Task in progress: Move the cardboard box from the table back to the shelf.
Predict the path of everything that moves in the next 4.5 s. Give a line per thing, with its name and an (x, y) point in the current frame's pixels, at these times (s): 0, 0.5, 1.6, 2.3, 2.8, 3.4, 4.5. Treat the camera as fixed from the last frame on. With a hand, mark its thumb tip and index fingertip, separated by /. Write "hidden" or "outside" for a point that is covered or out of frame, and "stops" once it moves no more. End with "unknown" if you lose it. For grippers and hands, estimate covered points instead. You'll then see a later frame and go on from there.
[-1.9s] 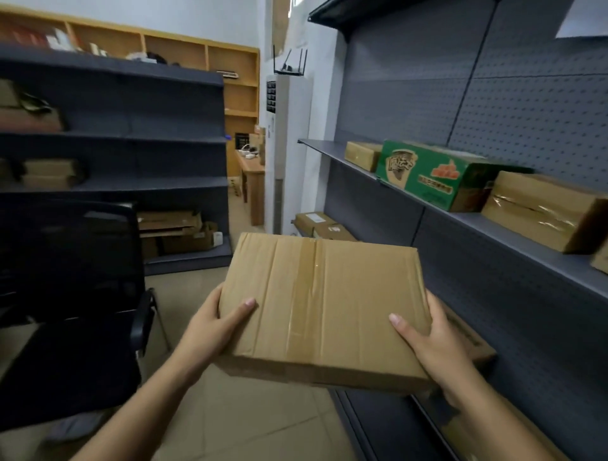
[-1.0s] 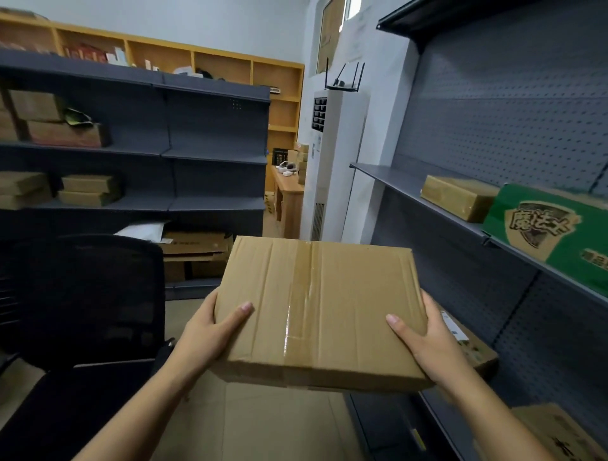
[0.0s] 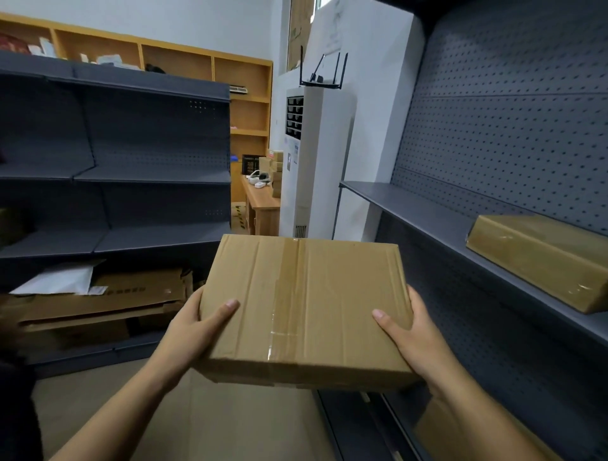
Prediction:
large taped cardboard box: (306, 310) (315, 232) (412, 157) (424, 176) (425, 175) (406, 165) hidden
left hand: (236, 299)/(218, 281) (265, 215)/(257, 209) (376, 139)/(375, 142) (412, 135)/(415, 143) (415, 133)/(417, 144) (414, 151)/(421, 152) (560, 453)/outside
right hand: (377, 310)/(398, 280) (361, 232)/(386, 216) (459, 152)/(487, 146) (482, 157)/(489, 164) (497, 156)/(502, 166) (463, 159)/(473, 161) outside

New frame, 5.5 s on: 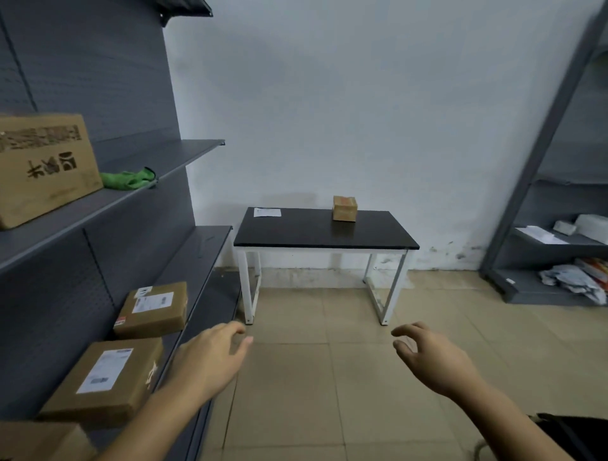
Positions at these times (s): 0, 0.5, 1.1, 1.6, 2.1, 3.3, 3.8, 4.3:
left hand: (251, 333)/(247, 329) (299, 266)/(294, 268) (301, 220)/(298, 221) (310, 201)/(308, 202) (324, 190)/(322, 190) (336, 191)/(331, 193) (340, 198)/(336, 203) (341, 198)/(339, 201)
right hand: (396, 339)/(390, 332) (399, 269)/(395, 268) (371, 228)/(372, 225) (368, 209)/(370, 206) (371, 192)/(372, 190) (355, 193)/(362, 194) (350, 198)/(355, 203) (351, 199)/(353, 202)

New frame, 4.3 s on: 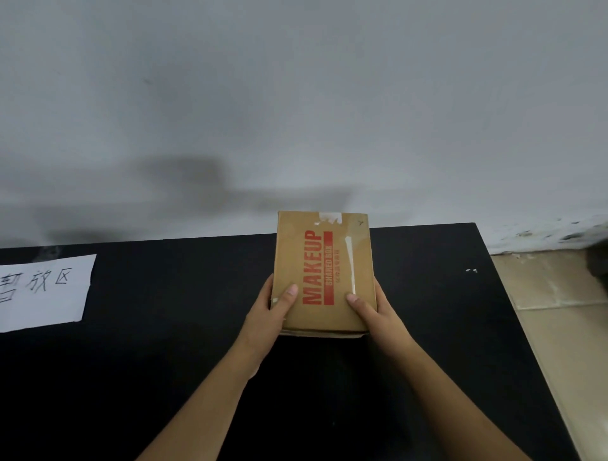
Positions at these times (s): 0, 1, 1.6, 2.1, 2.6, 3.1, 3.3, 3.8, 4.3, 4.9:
small cardboard box with red MAKEUP print: (324, 273) (125, 272) hidden hidden hidden hidden hidden hidden hidden hidden
left hand: (298, 285)/(295, 274) outside unknown
right hand: (346, 294)/(355, 269) (69, 459)/(144, 294) unknown

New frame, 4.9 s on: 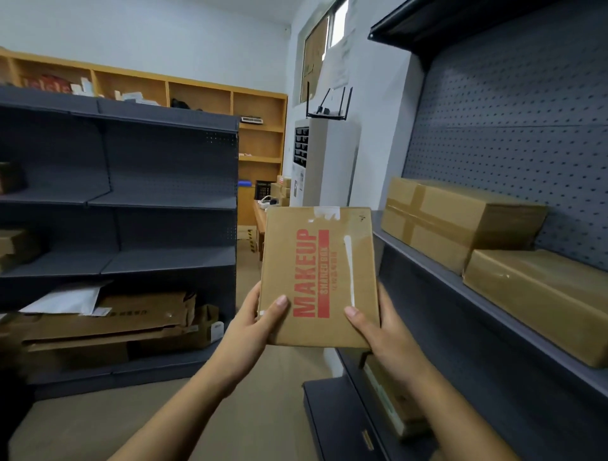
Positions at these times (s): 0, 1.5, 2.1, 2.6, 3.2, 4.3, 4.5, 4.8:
small cardboard box with red MAKEUP print: (319, 277) (354, 181) (379, 186) (383, 202) (378, 197) stops
left hand: (286, 293)/(280, 273) (333, 181)/(336, 180) (353, 173)/(359, 182) (363, 169)/(368, 186) (356, 174)/(361, 179) (336, 214)/(339, 221) (332, 225)/(335, 232) (330, 243)/(332, 248)
right hand: (346, 303)/(359, 269) (355, 188)/(369, 178) (374, 183)/(385, 181) (383, 184)/(392, 190) (374, 177)/(388, 173) (352, 218)/(360, 212) (350, 230)/(358, 225) (349, 251)/(357, 247)

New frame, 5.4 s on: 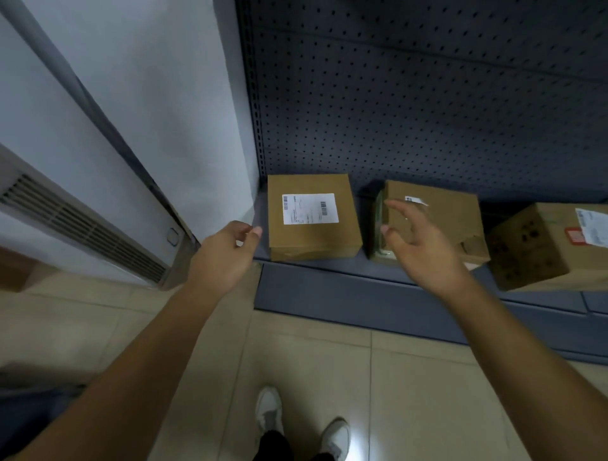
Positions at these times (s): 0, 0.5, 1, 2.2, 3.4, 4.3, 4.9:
square cardboard box with white shipping label: (312, 215) (312, 215) (311, 214) (319, 205) outside hidden hidden
left hand: (256, 226)/(254, 229) (262, 233)/(254, 232) (283, 220)/(272, 222) (281, 213)/(276, 210) (531, 257)/(501, 237) unknown
right hand: (384, 223)/(385, 198) (350, 235)/(357, 215) (337, 226)/(359, 212) (349, 224)/(361, 210) outside unknown

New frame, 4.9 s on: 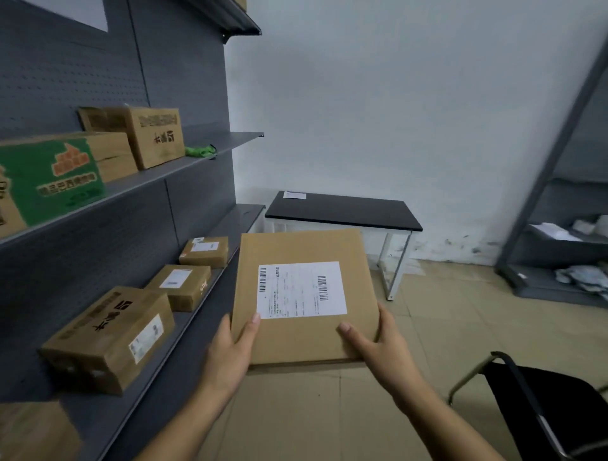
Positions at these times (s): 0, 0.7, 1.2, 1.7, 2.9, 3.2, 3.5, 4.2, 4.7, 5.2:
square cardboard box with white shipping label: (304, 298) (345, 223) (362, 198) (353, 184) (353, 164) (348, 165) (341, 164) (337, 173) (335, 181) (333, 189)
left hand: (256, 312)/(253, 311) (313, 227)/(310, 228) (338, 199)/(333, 202) (333, 186)/(331, 187) (339, 167)/(337, 169) (335, 165)/(333, 168) (330, 164)/(327, 167) (328, 171)/(324, 176) (327, 178)/(324, 183) (324, 186)/(321, 191)
right hand: (343, 326)/(360, 302) (369, 239)/(381, 229) (383, 209)/(391, 201) (369, 193)/(376, 187) (364, 168)/(371, 164) (358, 168)/(365, 166) (350, 167)/(358, 166) (345, 175)/(352, 175) (343, 183)/(349, 184) (340, 190)/(346, 191)

